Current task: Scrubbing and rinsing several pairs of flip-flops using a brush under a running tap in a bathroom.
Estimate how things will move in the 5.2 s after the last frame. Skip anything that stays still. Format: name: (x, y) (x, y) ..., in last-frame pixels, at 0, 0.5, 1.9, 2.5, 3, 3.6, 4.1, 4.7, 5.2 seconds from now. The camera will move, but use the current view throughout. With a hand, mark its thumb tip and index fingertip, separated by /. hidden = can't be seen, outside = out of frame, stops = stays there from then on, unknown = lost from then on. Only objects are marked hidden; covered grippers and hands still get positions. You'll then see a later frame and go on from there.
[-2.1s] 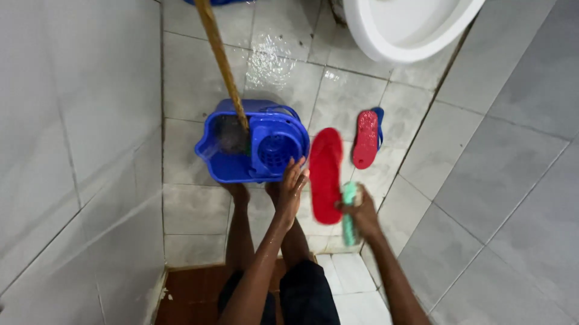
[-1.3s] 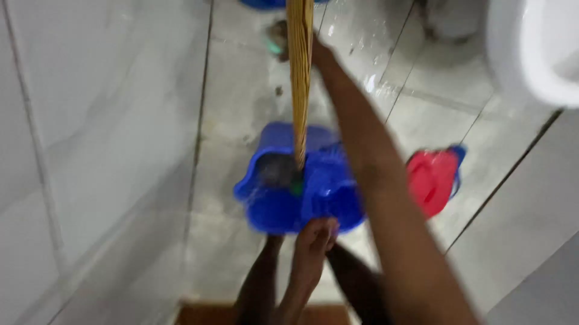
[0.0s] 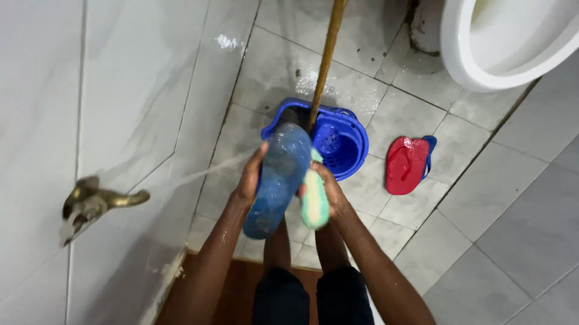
blue flip-flop: (278, 181) (249, 173) (254, 168) (246, 206) (253, 186) (252, 205) (250, 197) (250, 179) (262, 208)
scrub brush with green bristles: (314, 191) (287, 178) (246, 189) (257, 154) (238, 210) (258, 129) (278, 118) (288, 155) (287, 162)
left hand: (267, 145)/(293, 151) (237, 132)/(268, 128) (233, 154)/(266, 156) (228, 162)/(239, 144) (236, 168)/(248, 159) (232, 160)/(248, 151) (237, 161)/(246, 150) (246, 212)/(245, 194) (237, 149)/(254, 148)
right hand: (313, 165)/(302, 168) (271, 159)/(277, 146) (249, 186)/(267, 161) (253, 164)/(271, 136) (237, 225)/(253, 195) (251, 148)/(270, 121) (273, 125)/(293, 106) (282, 148)/(280, 146) (276, 161)/(279, 150)

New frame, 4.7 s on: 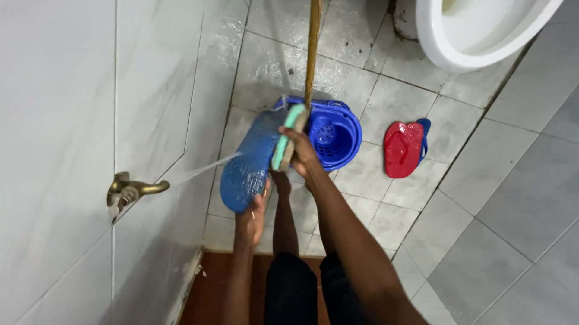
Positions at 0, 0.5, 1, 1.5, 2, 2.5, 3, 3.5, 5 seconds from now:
blue flip-flop: (253, 161) (266, 187) (260, 158) (268, 214) (257, 178) (248, 143) (254, 179) (250, 136) (253, 206)
scrub brush with green bristles: (289, 137) (289, 143) (250, 187) (250, 141) (254, 106) (243, 162) (246, 96) (230, 142) (239, 129)
left hand: (252, 194)/(250, 178) (239, 133)/(255, 132) (237, 128)/(258, 117) (238, 142)/(259, 133) (239, 134)/(255, 123) (230, 141)/(255, 132) (222, 134)/(244, 125) (227, 137)/(250, 126) (245, 135)/(259, 141)
right hand: (283, 130)/(281, 129) (277, 143)/(279, 132) (245, 202)/(264, 165) (246, 154)/(259, 126) (253, 120)/(268, 92) (244, 140)/(256, 110) (239, 108)/(250, 82) (228, 161)/(235, 130) (234, 142)/(241, 106)

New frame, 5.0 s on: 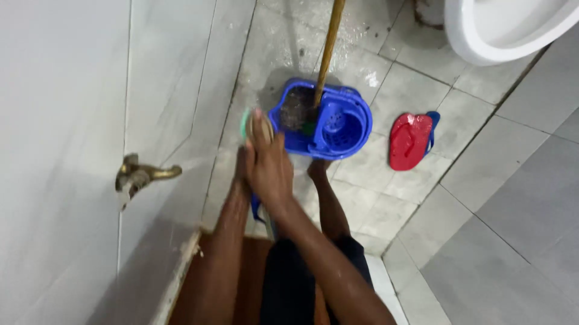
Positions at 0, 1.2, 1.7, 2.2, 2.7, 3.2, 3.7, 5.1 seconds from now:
blue flip-flop: (258, 208) (242, 162) (259, 141) (263, 163) (263, 168) (253, 175) (260, 193) (250, 119)
scrub brush with green bristles: (256, 131) (286, 138) (279, 170) (267, 104) (278, 111) (256, 125) (250, 114) (258, 130)
left hand: (257, 137)/(269, 144) (269, 148)/(266, 127) (259, 142)/(271, 137) (263, 154)/(273, 160) (251, 161)/(258, 177) (244, 123)/(257, 131) (260, 150)/(264, 150) (259, 140)/(266, 149)
right hand: (249, 143)/(261, 109) (272, 142)/(279, 113) (260, 188)/(294, 144) (263, 111)/(271, 84) (256, 112)/(290, 75) (249, 142)/(277, 110) (250, 135)/(259, 105) (252, 138)/(284, 110)

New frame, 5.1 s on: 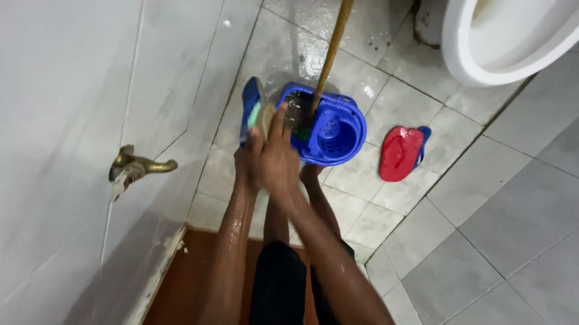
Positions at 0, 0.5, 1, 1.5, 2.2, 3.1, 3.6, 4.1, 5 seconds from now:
blue flip-flop: (251, 108) (254, 164) (259, 137) (277, 186) (294, 185) (305, 179) (303, 178) (307, 193) (321, 202)
scrub brush with green bristles: (261, 122) (259, 139) (251, 156) (266, 92) (323, 199) (335, 196) (333, 195) (334, 202) (339, 206)
left hand: (259, 132)/(265, 141) (236, 117)/(242, 111) (235, 129)/(272, 121) (250, 133)/(263, 127) (277, 134)/(293, 133) (301, 149)/(301, 131) (293, 142)/(291, 133) (288, 149)/(288, 145) (326, 108)/(327, 103)
right hand: (254, 130)/(289, 102) (258, 162)/(273, 124) (248, 168)/(274, 135) (259, 104)/(277, 73) (306, 199)/(316, 174) (316, 199)/(329, 171) (317, 200)/(326, 172) (320, 212)/(325, 182) (329, 212)/(337, 185)

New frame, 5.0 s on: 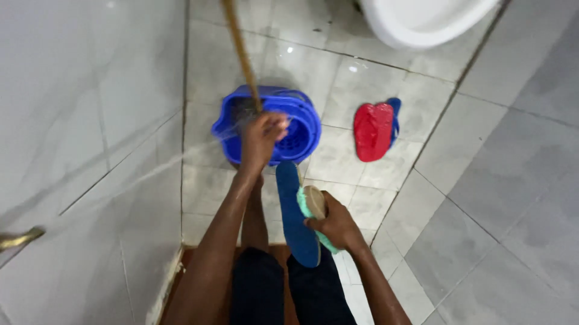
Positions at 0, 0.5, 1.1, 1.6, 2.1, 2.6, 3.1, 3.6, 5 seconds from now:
blue flip-flop: (297, 214) (295, 208) (296, 205) (227, 210) (222, 239) (214, 220) (204, 182) (211, 220) (196, 204)
scrub brush with green bristles: (316, 215) (310, 209) (317, 212) (254, 212) (199, 187) (188, 152) (183, 220) (189, 124) (185, 238)
right hand: (305, 223)/(312, 193) (304, 219)/(310, 193) (309, 214)/(314, 187) (241, 218)/(245, 193) (191, 194)/(219, 165) (181, 178)/(204, 149) (180, 211)/(201, 181) (186, 138)/(209, 110) (182, 231)/(209, 196)

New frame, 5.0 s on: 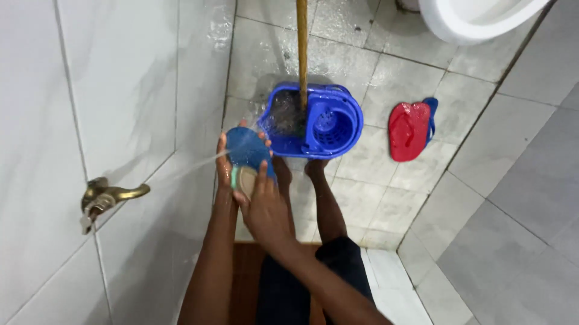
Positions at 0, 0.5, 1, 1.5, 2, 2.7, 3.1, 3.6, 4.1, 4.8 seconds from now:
blue flip-flop: (250, 155) (260, 193) (247, 200) (249, 193) (244, 179) (232, 182) (221, 161) (263, 180) (331, 158) (377, 143)
scrub brush with green bristles: (243, 183) (242, 109) (214, 104) (229, 137) (217, 168) (205, 161) (225, 194) (329, 145) (389, 157) (409, 123)
left hand: (224, 133)/(250, 121) (223, 138)/(245, 127) (211, 157)/(235, 146) (217, 156)/(226, 144) (204, 166)/(214, 160) (188, 147)/(205, 137) (198, 135)/(213, 136) (244, 139)/(254, 140) (328, 114)/(324, 115) (334, 132)/(329, 125)
right hand: (240, 177)/(271, 142) (231, 131)/(260, 103) (213, 126)/(238, 91) (238, 124)/(223, 131) (220, 159)/(215, 158) (192, 153)/(193, 153) (218, 186)/(219, 165) (321, 162)/(328, 145) (383, 154)/(394, 152) (397, 169)/(394, 168)

